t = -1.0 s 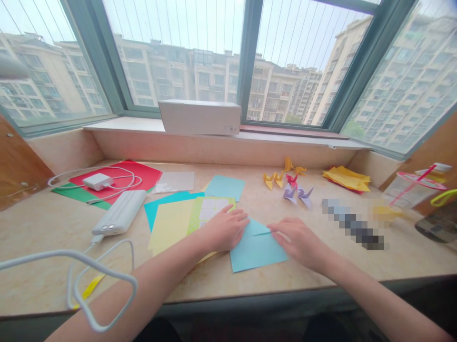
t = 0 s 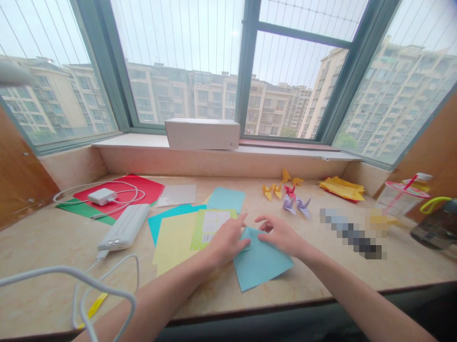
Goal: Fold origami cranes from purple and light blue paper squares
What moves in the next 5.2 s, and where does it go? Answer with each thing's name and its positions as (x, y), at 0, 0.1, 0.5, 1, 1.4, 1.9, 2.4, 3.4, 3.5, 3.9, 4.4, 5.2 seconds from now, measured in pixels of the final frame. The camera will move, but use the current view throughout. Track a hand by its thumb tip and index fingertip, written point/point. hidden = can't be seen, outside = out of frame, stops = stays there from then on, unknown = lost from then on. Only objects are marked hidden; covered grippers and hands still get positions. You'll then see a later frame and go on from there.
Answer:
light blue origami paper: (260, 258) (261, 258) (256, 250) (256, 247) (262, 240) (259, 237) (263, 237) (240, 204) (241, 204) (249, 206) (266, 228) (259, 236)
left hand: (247, 240)/(248, 216) (247, 232)/(245, 213) (253, 223)/(245, 230) (254, 229)/(245, 239) (254, 220)/(245, 238) (252, 223)/(246, 236) (254, 225)/(254, 240) (252, 220)/(254, 221) (247, 216)/(248, 219) (252, 222)/(252, 226) (261, 244)/(245, 210) (279, 292)/(266, 265)
right hand: (260, 236)/(255, 224) (259, 233)/(254, 219) (252, 225)/(248, 224) (249, 215)/(249, 221) (258, 208)/(257, 214) (257, 212)/(255, 218) (260, 214)/(257, 214) (259, 214)/(259, 216) (257, 217)/(257, 219) (256, 229)/(254, 231) unknown

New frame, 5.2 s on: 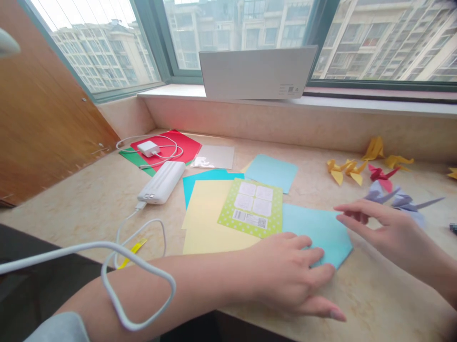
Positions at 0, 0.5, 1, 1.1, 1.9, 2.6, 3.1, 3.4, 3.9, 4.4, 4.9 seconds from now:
light blue origami paper: (316, 234) (313, 235) (312, 233) (313, 234) (315, 234) (315, 232) (306, 225) stops
left hand: (349, 341)/(322, 277) outside/(333, 280) outside/(332, 279) outside/(331, 279) (347, 339)/(331, 279) (344, 335)/(334, 270) (331, 299)/(325, 252) (332, 285)/(324, 255) (326, 276)/(320, 244) (326, 279)/(321, 242) (329, 294)/(319, 242)
right hand: (340, 219)/(338, 215) (333, 254)/(344, 262) unknown

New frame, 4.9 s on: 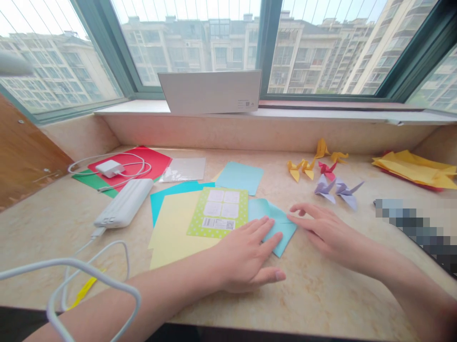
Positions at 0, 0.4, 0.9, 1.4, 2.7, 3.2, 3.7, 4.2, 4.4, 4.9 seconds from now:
light blue origami paper: (271, 222) (272, 222) (272, 223) (267, 222) (275, 229) (274, 226) (281, 233) (281, 233) (281, 234) (277, 233)
left hand: (286, 282)/(281, 237) (286, 283)/(281, 237) (285, 282)/(281, 236) (285, 280)/(281, 236) (270, 246)/(271, 246) (263, 246)/(284, 241) (261, 252)/(289, 253) (263, 250)/(287, 251) (262, 251)/(288, 252) (273, 255)/(282, 250)
right hand: (307, 229)/(286, 224) (312, 225)/(287, 219) (296, 221)/(269, 207) (284, 219)/(264, 204) (288, 242)/(284, 237) (286, 223)/(280, 222) (284, 217)/(278, 207) (285, 217)/(274, 209) (287, 215)/(277, 197) (285, 219)/(274, 210)

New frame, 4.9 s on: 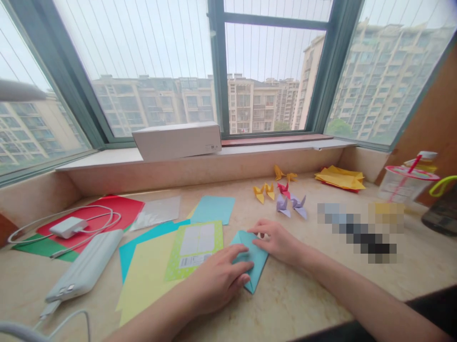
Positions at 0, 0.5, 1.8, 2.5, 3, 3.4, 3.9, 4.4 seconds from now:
left hand: (246, 280)/(255, 273) (247, 271)/(254, 269) (253, 276)/(251, 268) (256, 281)/(253, 271) (256, 282)/(253, 270) (256, 281)/(252, 270) (254, 280)/(252, 262) (253, 279)/(251, 265)
right hand: (255, 243)/(245, 236) (252, 254)/(243, 254) (279, 252)/(263, 258) (284, 256)/(271, 261) (274, 251)/(268, 253) (264, 254)/(264, 252) (264, 254)/(266, 254) (264, 261)/(259, 253)

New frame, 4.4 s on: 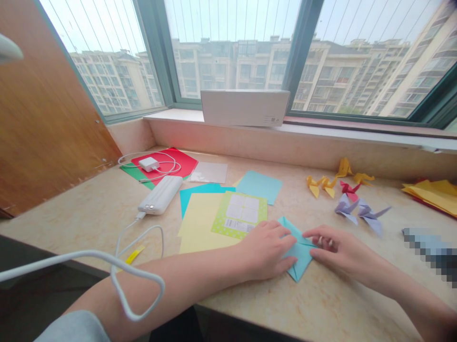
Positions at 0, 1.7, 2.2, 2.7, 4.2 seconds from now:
light blue origami paper: (297, 247) (303, 249) (299, 240) (301, 241) (321, 245)
left hand: (297, 263)/(295, 248) (295, 262)/(287, 255) (282, 246)/(281, 249) (282, 238)/(278, 238) (297, 236)/(306, 227)
right hand: (309, 251)/(302, 240) (318, 272)/(302, 247) (316, 245)/(309, 246) (309, 236)/(303, 221) (342, 235)/(333, 232)

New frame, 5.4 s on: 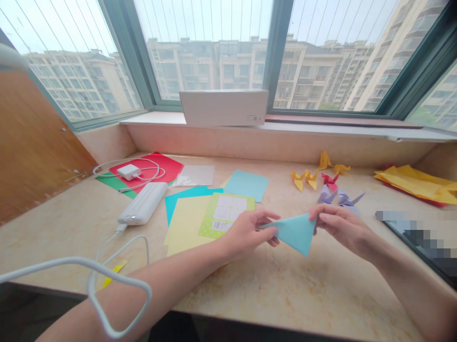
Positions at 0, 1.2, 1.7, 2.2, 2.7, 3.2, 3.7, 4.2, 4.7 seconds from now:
light blue origami paper: (297, 232) (292, 219) (293, 215) (291, 217) (282, 232) (281, 229) (286, 236) (282, 225) (282, 224)
left hand: (281, 232)/(281, 221) (285, 237)/(287, 250) (286, 233)/(288, 244) (287, 231)/(287, 242) (286, 231)/(287, 231) (282, 226)/(288, 226) (281, 226)/(288, 225) (280, 222)/(278, 210) (279, 226)/(278, 240)
right hand: (317, 216)/(310, 223) (299, 230)/(296, 243) (301, 224)/(302, 241) (300, 228)/(298, 241) (292, 235)/(292, 247) (298, 231)/(285, 225) (306, 229)/(296, 224) (300, 230)/(294, 225) (296, 233)/(289, 227)

